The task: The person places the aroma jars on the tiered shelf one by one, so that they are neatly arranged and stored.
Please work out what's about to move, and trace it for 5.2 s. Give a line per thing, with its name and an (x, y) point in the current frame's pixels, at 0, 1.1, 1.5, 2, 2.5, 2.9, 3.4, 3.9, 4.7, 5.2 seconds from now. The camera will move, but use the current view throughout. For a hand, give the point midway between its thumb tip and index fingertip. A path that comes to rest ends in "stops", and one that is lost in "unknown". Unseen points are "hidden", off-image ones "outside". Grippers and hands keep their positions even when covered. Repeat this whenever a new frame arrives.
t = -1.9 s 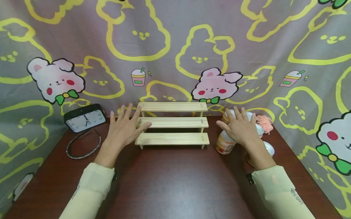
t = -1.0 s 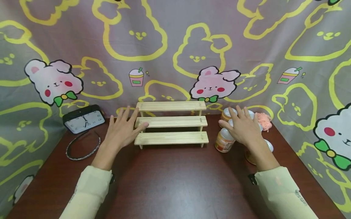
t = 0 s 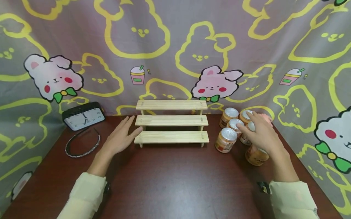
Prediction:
orange aroma jar with silver lid: (258, 155) (258, 155) (258, 155) (258, 155) (258, 155) (258, 151) (259, 148) (263, 139) (257, 127) (250, 123)
left hand: (137, 121) (134, 126) (135, 130) (136, 133) (137, 136) (137, 136) (135, 138) stops
right hand: (242, 118) (259, 133) (260, 139) (262, 143) (262, 146) (263, 146) (265, 141) (270, 132) (263, 119) (256, 115)

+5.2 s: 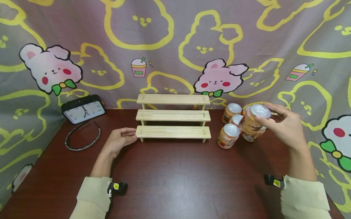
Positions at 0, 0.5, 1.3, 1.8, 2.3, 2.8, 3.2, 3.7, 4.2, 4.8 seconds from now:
orange aroma jar with silver lid: (254, 120) (243, 115) (221, 107) (209, 106) (201, 105) (190, 102) (183, 99) (174, 97) (165, 94) (160, 91)
right hand: (260, 112) (248, 106) (223, 98) (211, 97) (202, 96) (191, 93) (184, 91) (173, 88) (164, 85) (159, 80)

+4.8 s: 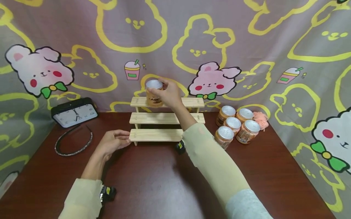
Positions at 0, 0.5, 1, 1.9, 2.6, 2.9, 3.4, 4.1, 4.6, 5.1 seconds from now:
right hand: (153, 83) (150, 80) (152, 78) (169, 82) (184, 88) (188, 90) (200, 94) (216, 104) (222, 114) (226, 123)

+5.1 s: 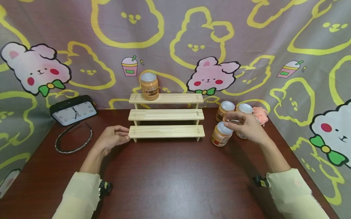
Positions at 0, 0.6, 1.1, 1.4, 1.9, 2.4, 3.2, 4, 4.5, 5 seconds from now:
orange aroma jar with silver lid and picture label: (222, 134) (221, 134) (217, 134) (216, 134) (216, 129) (215, 121) (211, 113) (202, 101) (197, 96) (191, 92)
right hand: (225, 119) (223, 125) (216, 128) (216, 128) (216, 124) (216, 114) (211, 104) (202, 92) (196, 86) (189, 84)

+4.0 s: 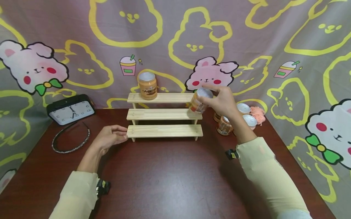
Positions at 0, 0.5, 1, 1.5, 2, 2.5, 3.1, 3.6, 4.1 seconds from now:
orange aroma jar with silver lid and picture label: (201, 100) (195, 96) (189, 92) (186, 88) (184, 87) stops
right hand: (200, 92) (194, 86) (187, 83) (185, 78) (181, 77) (180, 75) (181, 75) (185, 75) (196, 79)

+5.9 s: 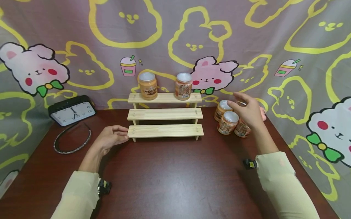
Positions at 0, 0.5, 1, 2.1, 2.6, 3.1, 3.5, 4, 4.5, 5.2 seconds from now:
orange aroma jar with silver lid and picture label: (243, 128) (243, 128) (243, 128) (246, 125) (246, 125) (248, 122) (250, 117) (252, 110) (241, 107) (225, 106)
right hand: (231, 97) (240, 103) (248, 109) (246, 117) (247, 118) (249, 113) (252, 108) (253, 100) (244, 97) (228, 96)

